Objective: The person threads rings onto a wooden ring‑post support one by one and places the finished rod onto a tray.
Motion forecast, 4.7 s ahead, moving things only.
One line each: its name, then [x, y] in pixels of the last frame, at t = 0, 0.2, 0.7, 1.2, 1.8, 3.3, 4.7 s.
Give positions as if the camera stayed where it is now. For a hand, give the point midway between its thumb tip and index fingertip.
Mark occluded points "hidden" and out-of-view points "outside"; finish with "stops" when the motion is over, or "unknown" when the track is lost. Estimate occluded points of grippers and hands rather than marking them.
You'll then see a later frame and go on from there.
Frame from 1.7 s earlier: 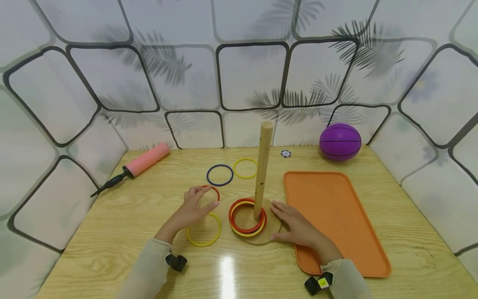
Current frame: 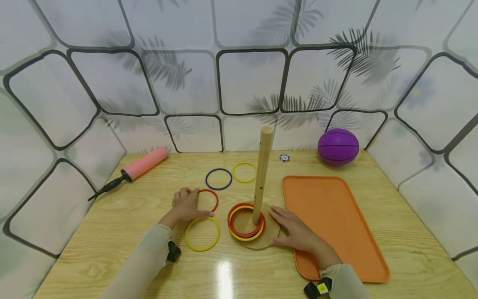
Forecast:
red plastic ring: [203, 202] [203, 202] [202, 202] [201, 203] [197, 200] [216, 169] [248, 130]
left hand: [206, 201] [206, 201] [206, 202] [204, 203] [201, 196] [217, 166] [249, 130]

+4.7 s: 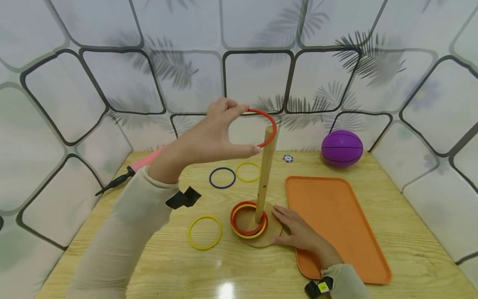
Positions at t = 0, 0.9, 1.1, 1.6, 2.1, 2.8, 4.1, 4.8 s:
red plastic ring: [253, 129] [263, 160] [262, 169] [256, 190] [253, 209] [251, 216] stops
left hand: [254, 129] [264, 159] [263, 167] [258, 189] [256, 207] [252, 215] [210, 222] [207, 229]

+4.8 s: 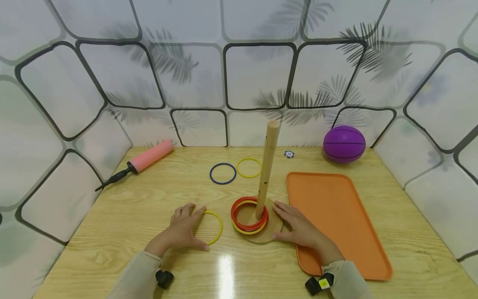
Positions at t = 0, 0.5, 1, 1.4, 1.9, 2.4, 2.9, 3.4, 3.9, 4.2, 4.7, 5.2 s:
large yellow plastic ring: [205, 228] [205, 229] [204, 227] [206, 219] [217, 207] [227, 188] [229, 176] [233, 159] [234, 143] [243, 137] [242, 130] [259, 131]
left hand: [208, 225] [208, 227] [207, 223] [209, 215] [219, 202] [230, 187] [231, 173] [234, 158] [236, 142] [242, 136] [242, 129] [260, 131]

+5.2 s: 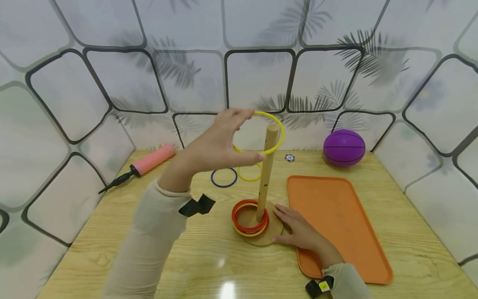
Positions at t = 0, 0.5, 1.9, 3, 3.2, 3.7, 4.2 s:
large yellow plastic ring: [258, 134] [265, 153] [251, 208] [249, 215] stops
left hand: [260, 133] [265, 151] [252, 205] [245, 213] [238, 208] [225, 186] [225, 171]

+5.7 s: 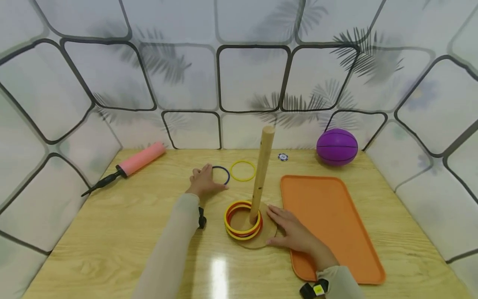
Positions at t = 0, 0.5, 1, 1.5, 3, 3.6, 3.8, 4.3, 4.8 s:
blue plastic ring: [217, 176] [215, 177] [209, 175] [209, 171] [227, 144] [238, 127] [240, 119] [263, 133] [262, 165]
left hand: [220, 174] [219, 175] [212, 174] [213, 168] [229, 141] [237, 120] [240, 114] [263, 127] [263, 159]

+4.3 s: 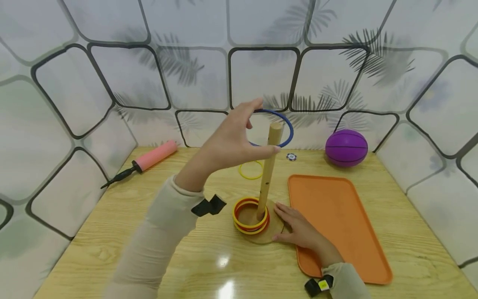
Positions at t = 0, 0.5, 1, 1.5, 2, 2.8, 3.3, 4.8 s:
blue plastic ring: [270, 130] [270, 161] [267, 184] [260, 201] [252, 206] stops
left hand: [270, 125] [271, 156] [269, 181] [262, 197] [255, 202] [250, 204] [241, 184] [250, 168]

